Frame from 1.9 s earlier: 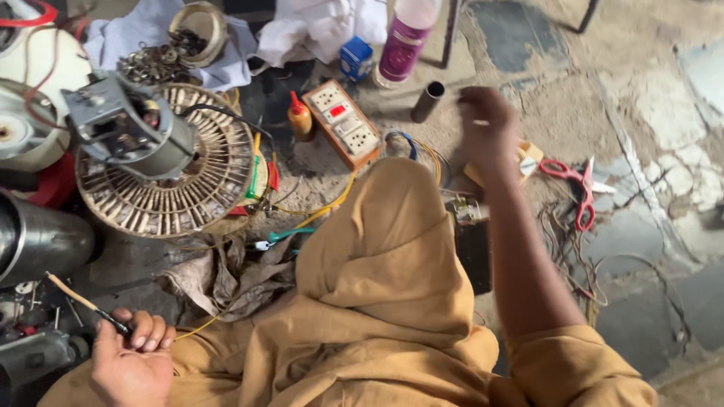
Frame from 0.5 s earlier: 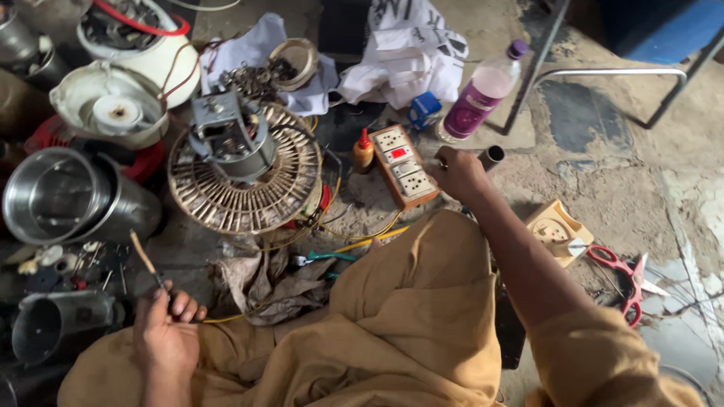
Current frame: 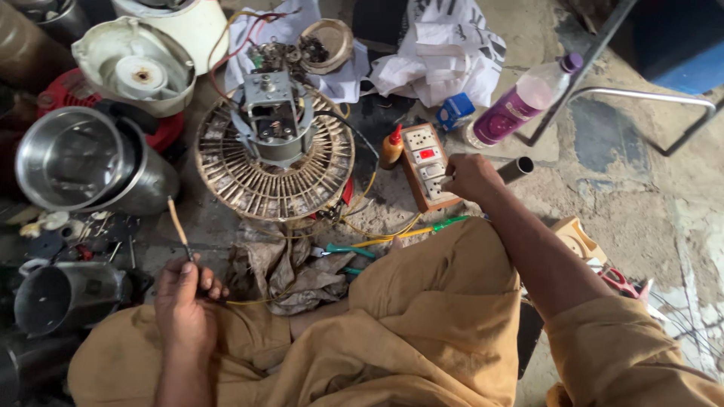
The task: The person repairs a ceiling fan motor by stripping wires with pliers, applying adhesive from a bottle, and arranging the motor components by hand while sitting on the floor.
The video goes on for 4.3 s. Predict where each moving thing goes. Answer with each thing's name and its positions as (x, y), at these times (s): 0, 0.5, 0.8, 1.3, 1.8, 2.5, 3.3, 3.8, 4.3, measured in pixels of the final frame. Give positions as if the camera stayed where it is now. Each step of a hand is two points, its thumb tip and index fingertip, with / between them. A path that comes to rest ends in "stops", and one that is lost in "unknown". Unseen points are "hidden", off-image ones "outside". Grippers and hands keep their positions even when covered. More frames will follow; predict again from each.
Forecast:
test probe with black handle and yellow lead: (181, 235) (218, 206) (232, 205) (222, 194) (311, 201) (326, 68) (327, 64) (325, 66) (323, 44)
plug end of yellow wire: (445, 177) (442, 183) (419, 192) (422, 186) (452, 184) stops
left hand: (191, 265)/(194, 261) (219, 241)/(213, 231) (239, 220)/(231, 214) (224, 218)/(216, 207) (317, 229)/(311, 222) (158, 318)/(145, 309) (161, 314)/(150, 305) (131, 306)/(122, 294) (132, 305)/(122, 294)
right hand: (445, 187)/(452, 174) (430, 173)/(439, 155) (407, 197)/(411, 181) (410, 188)/(412, 178) (315, 264)/(311, 248) (342, 114)/(340, 108) (346, 111)/(340, 106) (351, 111)/(349, 106) (352, 66)/(356, 61)

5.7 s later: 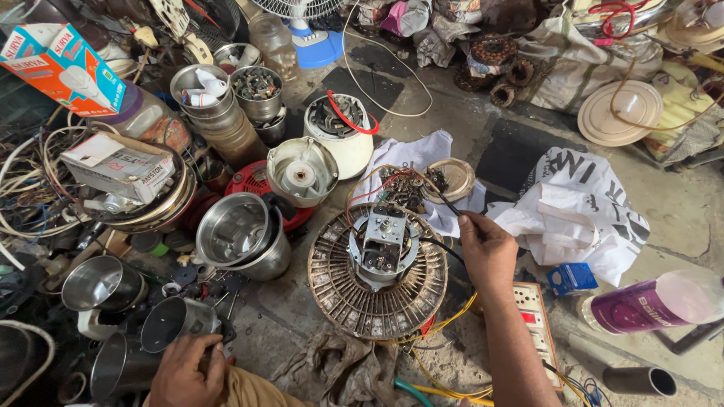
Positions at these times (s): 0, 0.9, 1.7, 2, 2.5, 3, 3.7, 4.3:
test probe with black handle and yellow lead: (441, 197) (441, 197) (424, 197) (424, 197) (427, 195) (427, 196) (501, 193) (457, 203)
right hand: (463, 219)/(466, 215) (462, 220)/(464, 216) (451, 219)/(450, 204) (452, 219)/(450, 206) (457, 219)/(454, 206) (457, 219)/(454, 205) (527, 220)/(521, 209) (495, 233)/(490, 220)

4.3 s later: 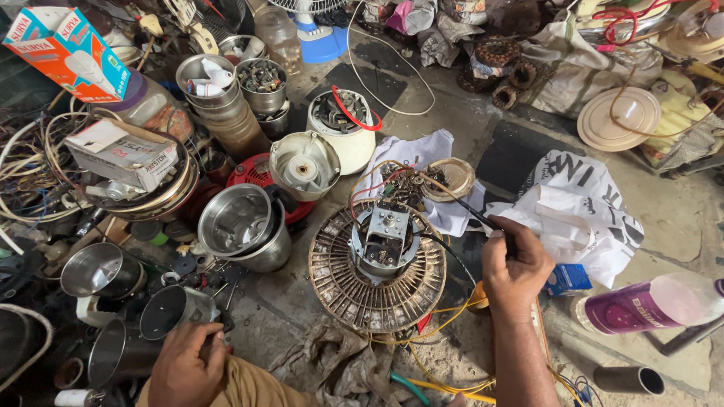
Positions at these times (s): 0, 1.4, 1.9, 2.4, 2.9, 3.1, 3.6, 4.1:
test probe with black handle and yellow lead: (462, 202) (480, 200) (484, 202) (488, 205) (487, 272) (483, 277) (361, 386) (272, 349)
plug end of yellow wire: (549, 364) (549, 364) (549, 364) (549, 364) (549, 364) (549, 364) (549, 364) (528, 358)
left hand: (221, 337)/(218, 327) (219, 338)/(216, 326) (218, 337)/(214, 326) (219, 337)/(216, 327) (217, 339)/(215, 328) (216, 342)/(213, 332) (338, 369)/(363, 361) (288, 377)/(294, 374)
right hand: (499, 234)/(494, 221) (520, 235)/(513, 223) (528, 237)/(522, 228) (528, 237)/(521, 225) (513, 289)/(505, 278) (509, 298)/(504, 286) (378, 392)/(387, 380) (518, 351)/(544, 342)

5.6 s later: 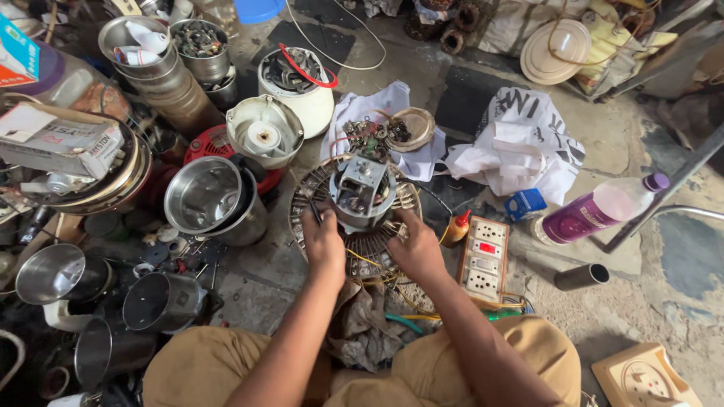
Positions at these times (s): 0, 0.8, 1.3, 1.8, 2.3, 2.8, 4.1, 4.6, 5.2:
test probe with black handle and yellow lead: (310, 203) (315, 155) (319, 119) (293, 155) (313, 210) (307, 209) (321, 210) (312, 195) (256, 238)
left hand: (330, 212)/(327, 206) (336, 171)/(339, 164) (349, 154)/(333, 152) (333, 156)/(318, 156) (341, 220)/(328, 216) (343, 223)/(330, 220) (332, 219)/(321, 207) (322, 210)/(316, 193) (277, 255)/(279, 245)
right hand: (394, 238)/(399, 209) (386, 229)/(398, 225) (399, 231)/(407, 218) (423, 219)/(424, 208) (397, 213)/(400, 198) (393, 208)/(390, 195) (407, 239)/(411, 237) (399, 247)/(404, 244) (431, 309)/(434, 275)

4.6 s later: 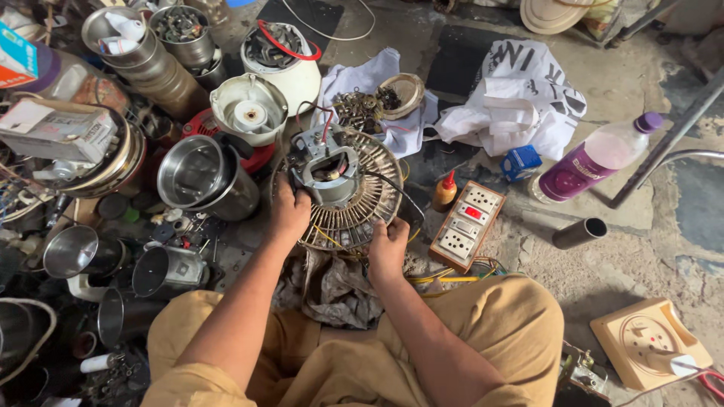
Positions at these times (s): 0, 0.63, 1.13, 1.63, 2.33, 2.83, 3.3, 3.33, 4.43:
test probe with black handle and yellow lead: (290, 176) (230, 220) (179, 248) (200, 230) (208, 249) (205, 240) (190, 244) (189, 246) (165, 250)
green-handled screwdriver: (387, 286) (387, 286) (387, 286) (387, 286) (387, 286) (387, 286) (387, 286) (374, 285) (477, 270)
plug end of yellow wire: hidden hidden hidden (677, 249) (673, 322) (665, 332) hidden hidden hidden
left hand: (301, 190)/(294, 174) (251, 234)/(254, 226) (187, 267)/(192, 263) (208, 256)/(211, 256) (212, 262)/(213, 261) (217, 265)/(219, 259) (201, 268)/(204, 259) (200, 269)/(202, 261) (182, 272)/(182, 267)
right hand: (381, 222)/(388, 219) (401, 280)/(402, 246) (460, 310)/(460, 272) (677, 270)/(683, 248) (673, 333)/(673, 325) (671, 353)/(672, 338) (404, 282)/(399, 278) (399, 282)/(395, 279) (548, 267)/(517, 250)

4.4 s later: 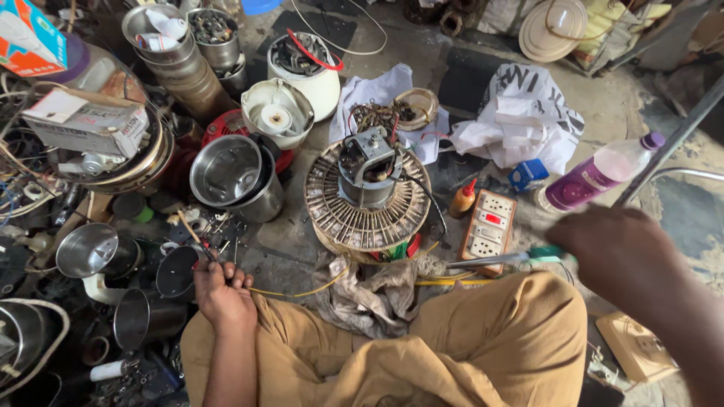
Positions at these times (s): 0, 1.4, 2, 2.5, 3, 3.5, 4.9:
test probe with black handle and yellow lead: (198, 240) (223, 229) (226, 231) (276, 189) (356, 176) (462, 205) (447, 158)
green-handled screwdriver: (523, 257) (404, 236) (405, 215) (407, 213) (407, 215) (402, 212) (396, 212)
left hand: (214, 263)/(213, 258) (234, 255)/(233, 246) (235, 255)/(235, 246) (277, 231)/(272, 219) (340, 200)/(341, 183) (447, 245)/(450, 226) (462, 185)/(459, 182)
right hand: (581, 256)/(550, 243) (402, 262)/(399, 254) (412, 237)/(405, 223) (412, 238)/(407, 236) (414, 242)/(407, 240) (406, 238)/(403, 237) (428, 232)/(425, 217)

